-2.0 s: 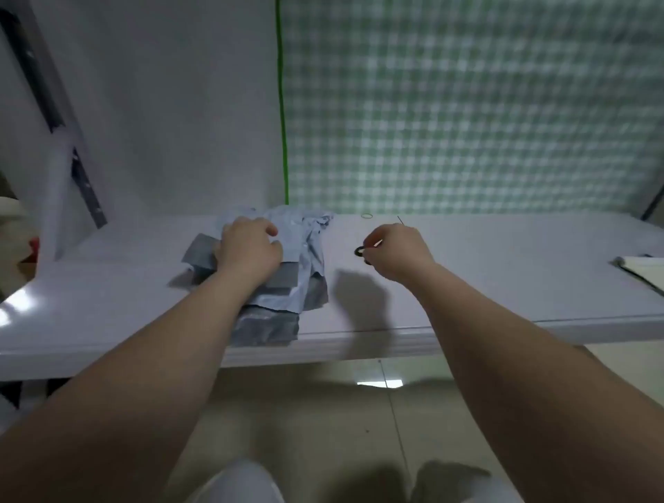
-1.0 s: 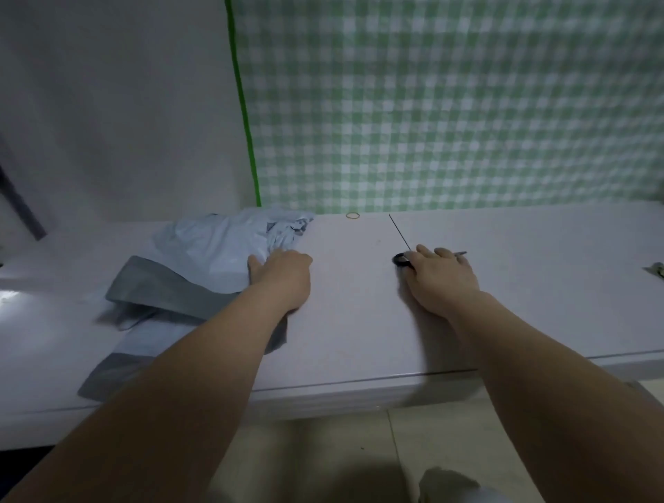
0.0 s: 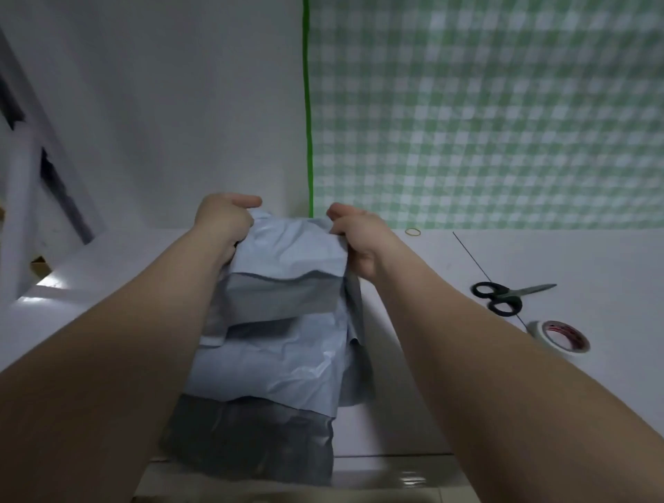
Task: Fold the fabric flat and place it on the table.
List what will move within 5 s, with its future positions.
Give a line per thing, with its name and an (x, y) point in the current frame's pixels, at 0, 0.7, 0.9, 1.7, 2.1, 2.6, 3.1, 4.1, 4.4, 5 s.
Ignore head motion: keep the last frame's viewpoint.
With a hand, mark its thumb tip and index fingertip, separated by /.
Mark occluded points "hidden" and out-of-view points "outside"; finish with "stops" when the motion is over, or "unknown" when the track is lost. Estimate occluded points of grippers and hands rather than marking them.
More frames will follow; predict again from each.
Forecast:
flat gray plastic mailer bag: (287, 264) (300, 280) (295, 260) (468, 350) (478, 361) (447, 355) (468, 378) (498, 420) (505, 427) (518, 411)
left hand: (242, 227)/(258, 201) (262, 240)/(259, 251) (257, 219)/(254, 225) (398, 285)/(398, 276) (394, 299)/(408, 265) (379, 289)/(390, 263) (393, 362)/(405, 338) outside/(440, 376) (440, 447)/(446, 379) (403, 403)/(431, 376)
right hand: (338, 242)/(326, 224) (336, 236)/(326, 233) (338, 218)/(333, 214) (462, 290)/(461, 298) (478, 297)/(457, 271) (474, 271)/(468, 270) (462, 357)/(451, 333) outside/(485, 371) (510, 499)/(491, 379) (543, 418)/(503, 382)

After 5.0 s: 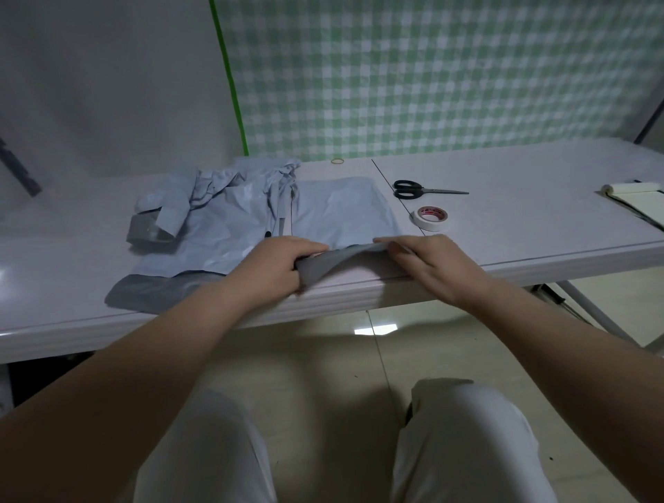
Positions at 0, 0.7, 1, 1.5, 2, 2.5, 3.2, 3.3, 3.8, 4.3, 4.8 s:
flat gray plastic mailer bag: (344, 221) (344, 230) (343, 232) (345, 204) (342, 215) (340, 217) (341, 219) (340, 220) (341, 210) (340, 219) (341, 220)
left hand: (308, 265)/(330, 246) (297, 250)/(302, 218) (300, 248)/(321, 225) (303, 216)/(302, 225) (292, 216)/(292, 223) (287, 232)/(297, 228) (292, 235)/(296, 251) (294, 236)/(293, 247) (337, 249)/(326, 246) (326, 254)/(314, 258) (301, 258)/(288, 260)
right hand: (387, 247)/(374, 238) (396, 243)/(378, 230) (392, 245)/(376, 230) (387, 208)/(389, 223) (388, 208)/(399, 230) (392, 217)/(387, 216) (401, 227)/(386, 226) (402, 229)/(386, 226) (341, 246)/(344, 247) (357, 246)/(360, 250) (400, 240)/(392, 245)

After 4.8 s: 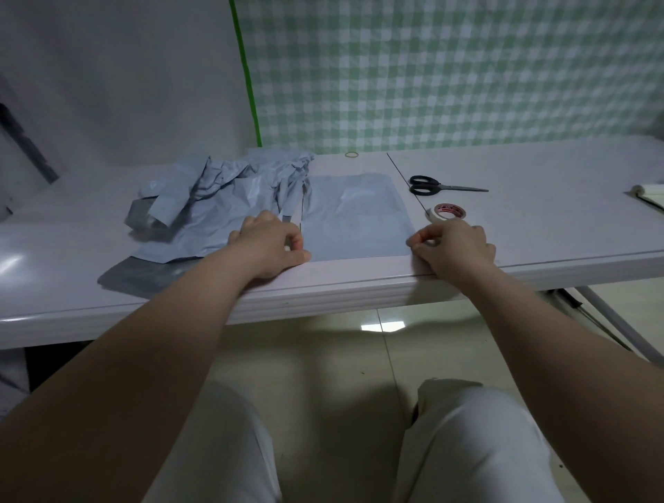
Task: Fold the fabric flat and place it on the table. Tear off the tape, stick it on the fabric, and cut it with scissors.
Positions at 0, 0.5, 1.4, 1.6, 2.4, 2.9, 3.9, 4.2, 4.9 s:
flat gray plastic mailer bag: (355, 216) (358, 212) (353, 214) (370, 218) stops
roll of white tape: (447, 214) (447, 214) (447, 214) (447, 214) (408, 202) (385, 196) (372, 209) (375, 207) (375, 195)
left hand: (313, 254)/(300, 255) (333, 232)/(338, 235) (308, 257)/(317, 246) (326, 229)/(338, 233) (345, 237)/(331, 212) (384, 203)/(392, 169) (381, 220)/(385, 202) (378, 209)/(384, 195) (358, 192)/(364, 168)
right hand: (415, 238)/(407, 242) (396, 226)/(388, 223) (422, 245)/(399, 244) (371, 217)/(365, 215) (440, 205)/(439, 198) (382, 185)/(377, 204) (383, 213)/(390, 220) (394, 222)/(378, 219) (368, 202)/(368, 189)

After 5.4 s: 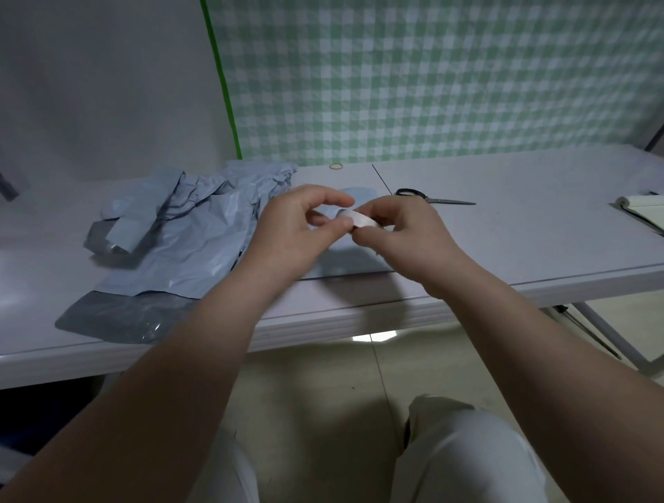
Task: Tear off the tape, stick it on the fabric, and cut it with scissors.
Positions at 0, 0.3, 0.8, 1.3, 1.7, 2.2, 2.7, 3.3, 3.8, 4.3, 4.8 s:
roll of white tape: (357, 220) (361, 232) (359, 227) (359, 225) (357, 222) (359, 224) (357, 217) (359, 214) (362, 216) (364, 216) (362, 206)
left hand: (351, 217)/(358, 202) (360, 228)/(364, 210) (378, 216)/(370, 206) (377, 216)/(372, 208) (376, 216)/(371, 206) (368, 224)/(373, 217) (359, 214)/(360, 205) (341, 206)/(351, 199) (344, 209)/(350, 204) (344, 214)/(354, 205) (354, 205)/(352, 194)
right hand: (347, 225)/(343, 227) (360, 226)/(348, 241) (366, 209)/(354, 229) (368, 205)/(362, 236) (364, 207)/(360, 240) (369, 214)/(370, 244) (362, 231)/(346, 233) (361, 216)/(378, 228) (361, 221)/(363, 234) (355, 219)/(361, 233) (361, 210)/(384, 228)

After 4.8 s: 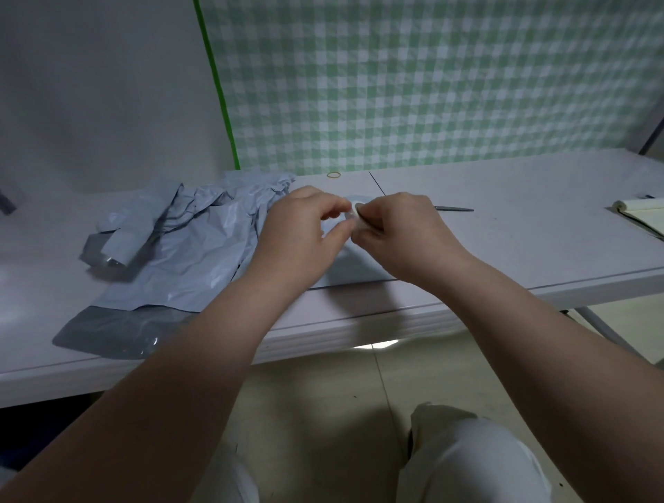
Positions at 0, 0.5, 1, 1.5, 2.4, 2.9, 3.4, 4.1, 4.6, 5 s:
roll of white tape: (361, 217) (361, 218) (366, 212) (356, 198) (317, 241) (312, 242) (307, 235) (306, 231) (314, 229) (319, 230)
left hand: (353, 215)/(350, 205) (326, 201)/(331, 212) (318, 203)/(327, 216) (297, 206)/(304, 212) (290, 238)/(284, 244) (286, 241)/(279, 243) (288, 239)/(279, 245) (290, 265)/(292, 245) (303, 271)/(286, 240) (317, 269)/(300, 236)
right hand: (359, 220)/(383, 238) (341, 215)/(354, 226) (346, 206)/(367, 220) (324, 189)/(343, 198) (303, 238)/(311, 236) (301, 240)/(311, 230) (300, 240)/(308, 231) (301, 233)/(304, 223) (297, 218)/(308, 217) (304, 223)/(313, 221)

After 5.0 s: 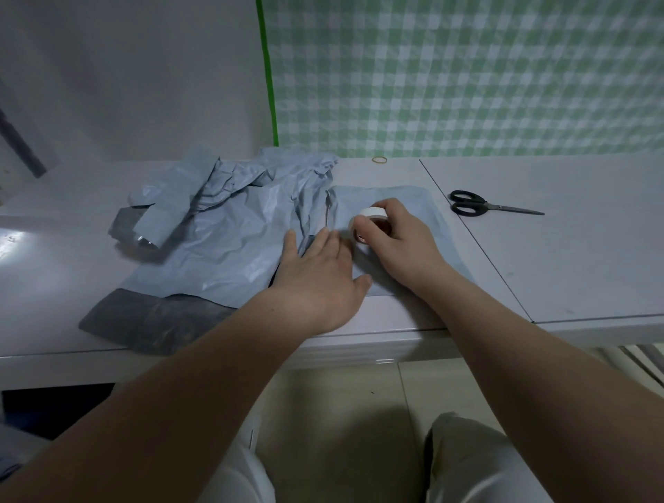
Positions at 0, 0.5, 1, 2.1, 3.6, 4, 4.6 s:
flat gray plastic mailer bag: (378, 264) (378, 264) (378, 264) (386, 254) (388, 226) (396, 229) (396, 229)
roll of white tape: (371, 224) (367, 225) (391, 224) (387, 226) (415, 227) (436, 224) (445, 223)
left hand: (367, 268)/(347, 228) (370, 274)/(347, 231) (368, 272)/(345, 232) (403, 269)/(368, 231) (436, 269)/(395, 229) (434, 271)/(392, 230) (454, 259)/(411, 224)
right hand: (357, 214)/(365, 213) (352, 213)/(365, 224) (371, 221)/(387, 224) (374, 210)/(393, 225) (393, 220)/(407, 221) (420, 225)/(427, 220) (430, 206)/(439, 217)

